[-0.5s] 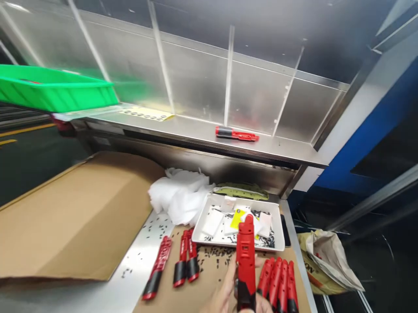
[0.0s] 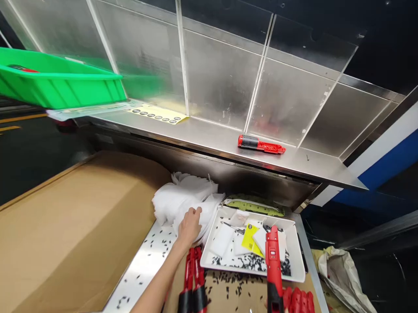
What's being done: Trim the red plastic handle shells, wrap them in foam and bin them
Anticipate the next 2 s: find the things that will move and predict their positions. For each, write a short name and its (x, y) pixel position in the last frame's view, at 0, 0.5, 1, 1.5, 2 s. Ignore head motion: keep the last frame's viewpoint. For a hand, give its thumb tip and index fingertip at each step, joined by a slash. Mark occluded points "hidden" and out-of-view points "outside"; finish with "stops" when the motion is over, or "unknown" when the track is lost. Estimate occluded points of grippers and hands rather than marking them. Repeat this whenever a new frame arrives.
red and black handle shell: hidden hidden (249, 225) (276, 278) (278, 293)
white foam sleeve: (199, 215) (209, 217) (238, 253) (239, 245) (254, 255)
left hand: (205, 215)/(203, 212) (202, 230)/(209, 232) (224, 266)/(229, 264) (236, 252)/(239, 249) (265, 281)/(259, 257)

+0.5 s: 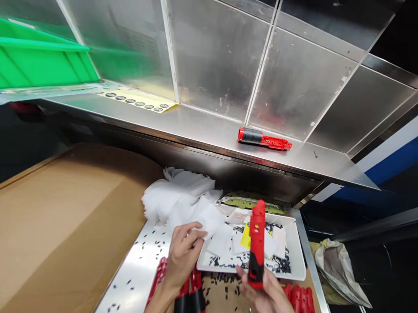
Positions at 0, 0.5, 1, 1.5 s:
red and black handle shell: hidden (251, 230) (279, 284) (283, 305)
white foam sleeve: (206, 219) (239, 263) (239, 250) (257, 264)
left hand: (198, 235)/(206, 236) (224, 274)/(229, 271) (236, 257)/(240, 255) (271, 296)/(262, 264)

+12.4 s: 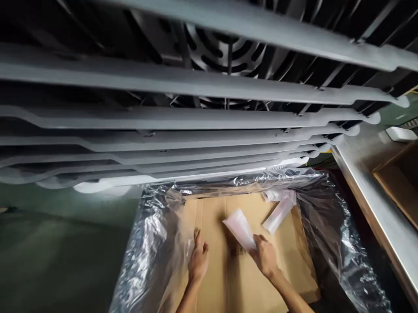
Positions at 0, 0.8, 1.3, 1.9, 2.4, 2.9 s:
white foam sleeve: (240, 230) (207, 202) stops
foam-wrapped handle shell: (279, 214) (279, 214) (243, 228) (209, 210) (206, 216) (206, 216)
foam-wrapped handle shell: (276, 196) (276, 196) (276, 196) (277, 202) (277, 207) (208, 226)
left hand: (210, 236)/(206, 228) (214, 213)/(204, 204) (212, 246)/(213, 244) (201, 215)/(205, 212) (209, 246)/(211, 244) (202, 249)/(207, 246)
right hand: (253, 251)/(251, 242) (277, 218)/(283, 221) (259, 247)/(255, 235) unknown

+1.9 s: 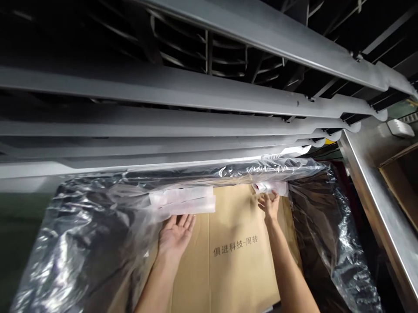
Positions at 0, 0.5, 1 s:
foam-wrapped handle shell: (270, 196) (270, 202) (182, 232)
left hand: (174, 213)/(180, 208) (185, 248)/(189, 246) (176, 254)/(183, 248)

